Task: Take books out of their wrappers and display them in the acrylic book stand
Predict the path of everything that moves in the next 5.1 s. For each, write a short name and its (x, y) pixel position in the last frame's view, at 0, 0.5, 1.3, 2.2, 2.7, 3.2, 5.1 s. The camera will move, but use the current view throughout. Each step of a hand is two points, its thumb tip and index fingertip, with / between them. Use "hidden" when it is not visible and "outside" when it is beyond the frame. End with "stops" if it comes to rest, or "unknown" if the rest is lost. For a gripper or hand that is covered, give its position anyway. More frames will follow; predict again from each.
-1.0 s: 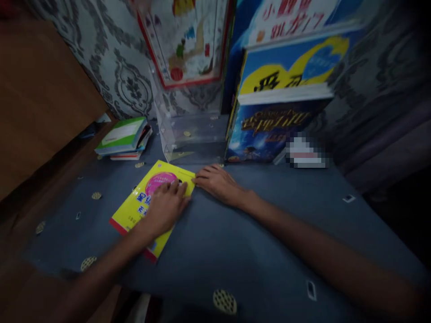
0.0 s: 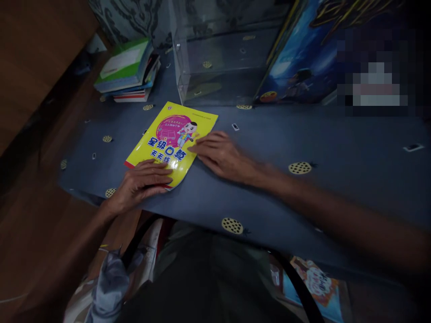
yellow math workbook: (173, 145) (172, 148) (169, 150) (170, 150) (171, 143) (183, 134) hidden
left hand: (167, 191)/(174, 182) (174, 189)/(178, 186) (169, 164)/(176, 157) (165, 118)/(164, 116) (150, 113)/(147, 113) unknown
right hand: (197, 156)/(187, 153) (187, 178)/(170, 169) (183, 212)/(178, 210) (184, 168)/(193, 135) (205, 135)/(215, 108) (211, 67)/(198, 101) unknown

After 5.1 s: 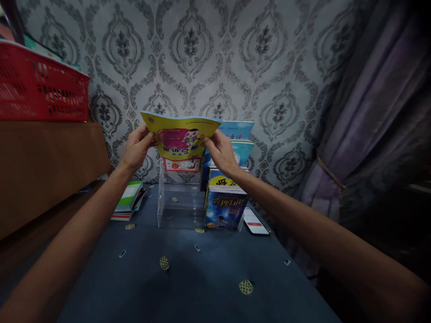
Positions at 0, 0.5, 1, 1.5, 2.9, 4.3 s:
left hand: (158, 132)/(158, 127) (165, 143)/(162, 133) (167, 138)/(163, 129) (166, 137)/(162, 129) (165, 137)/(161, 130) (169, 132)/(166, 129)

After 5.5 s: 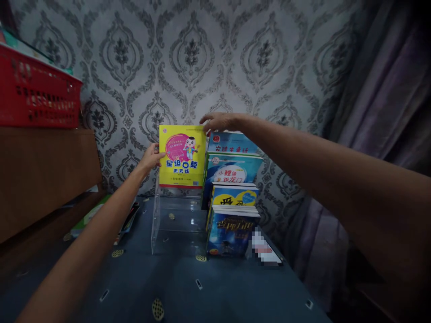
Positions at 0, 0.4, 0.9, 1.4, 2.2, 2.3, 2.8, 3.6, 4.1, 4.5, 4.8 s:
left hand: (168, 154)/(164, 147) (167, 156)/(167, 151) (167, 157)/(168, 152) (168, 157)/(168, 152) (170, 160)/(167, 152) (170, 159)/(167, 153) (167, 159)/(162, 156) (168, 154)/(166, 153) (169, 151)/(169, 152) (168, 155)/(168, 150) (167, 156)/(169, 149)
right hand: (201, 133)/(199, 131) (201, 135)/(202, 136) (204, 135)/(204, 138) (207, 136)/(206, 137) (204, 137)/(205, 139) (205, 137)/(204, 139) (210, 118)/(206, 118) (273, 191)/(269, 183) (253, 191)/(252, 183) (256, 190)/(254, 181) (248, 158)/(247, 142)

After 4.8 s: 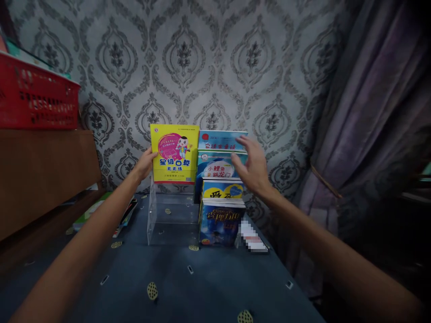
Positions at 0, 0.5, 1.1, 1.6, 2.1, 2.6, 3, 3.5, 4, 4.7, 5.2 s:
green picture puzzle book: (98, 210) (98, 210) (98, 210) (98, 210) (98, 210) (105, 210) (105, 212) (105, 220) (108, 255) (138, 310) (159, 308)
left hand: (161, 154)/(163, 147) (159, 156)/(162, 150) (160, 158)/(162, 150) (160, 150)/(160, 151) (132, 221)/(136, 218) (117, 225)/(111, 211) (111, 228)/(110, 213) (109, 235)/(113, 228) (130, 259)/(136, 243) (134, 256)/(135, 251) (141, 261)/(142, 262)
right hand: (231, 154)/(232, 140) (196, 134)/(192, 131) (194, 136)/(192, 136) (189, 126)/(193, 130) (167, 286)/(157, 287) (156, 301)/(147, 306) (157, 302)/(147, 307) (157, 303)/(148, 307) (158, 296)/(151, 286) (163, 286)/(161, 271) (184, 268)/(183, 265)

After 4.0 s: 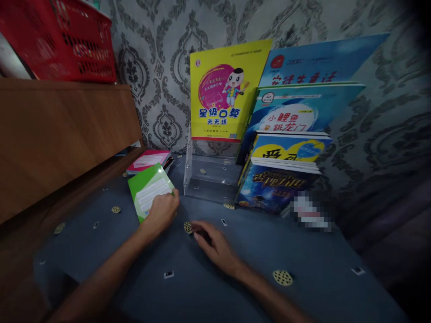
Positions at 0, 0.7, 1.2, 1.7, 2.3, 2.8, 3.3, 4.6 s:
green picture puzzle book: (153, 194) (179, 239) (197, 242) (195, 236) (196, 242) (202, 242) (231, 245) (208, 229)
left hand: (170, 202)/(175, 192) (174, 201)/(174, 198) (179, 206)/(181, 208) (174, 199)/(179, 197) (174, 198)/(177, 198) (179, 202)/(182, 201) (233, 276)/(238, 275) (204, 264)/(213, 255)
right hand: (195, 234)/(189, 226) (199, 228)/(197, 217) (220, 221)/(218, 218) (155, 267)/(150, 252) (179, 233)/(175, 219) (221, 229)/(210, 222) (227, 221)/(217, 219) (221, 234)/(213, 228)

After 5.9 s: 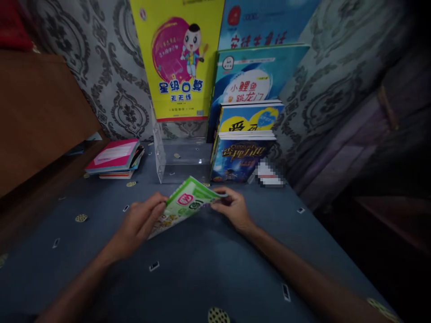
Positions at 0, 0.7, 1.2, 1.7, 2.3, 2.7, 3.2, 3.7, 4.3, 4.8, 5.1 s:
green picture puzzle book: (182, 206) (184, 230) (185, 234) (185, 235) (184, 233) (185, 232) (184, 231) (186, 230) (184, 225) stops
left hand: (166, 205)/(170, 212) (160, 210)/(155, 211) (173, 205)/(178, 205) (180, 198)/(190, 198) (181, 198)/(190, 197) (181, 199)/(191, 198) (181, 199)/(191, 197) (184, 201)/(190, 197) (204, 274)/(207, 235) (203, 266)/(208, 239) (194, 265)/(207, 250)
right hand: (207, 206)/(207, 197) (202, 208)/(206, 211) (206, 205)/(207, 210) (201, 196)/(193, 183) (203, 205)/(194, 195) (212, 224)/(202, 217) (216, 273)/(201, 231) (220, 286)/(200, 232) (216, 265)/(203, 232) (218, 268)/(207, 246) (221, 267)/(212, 260)

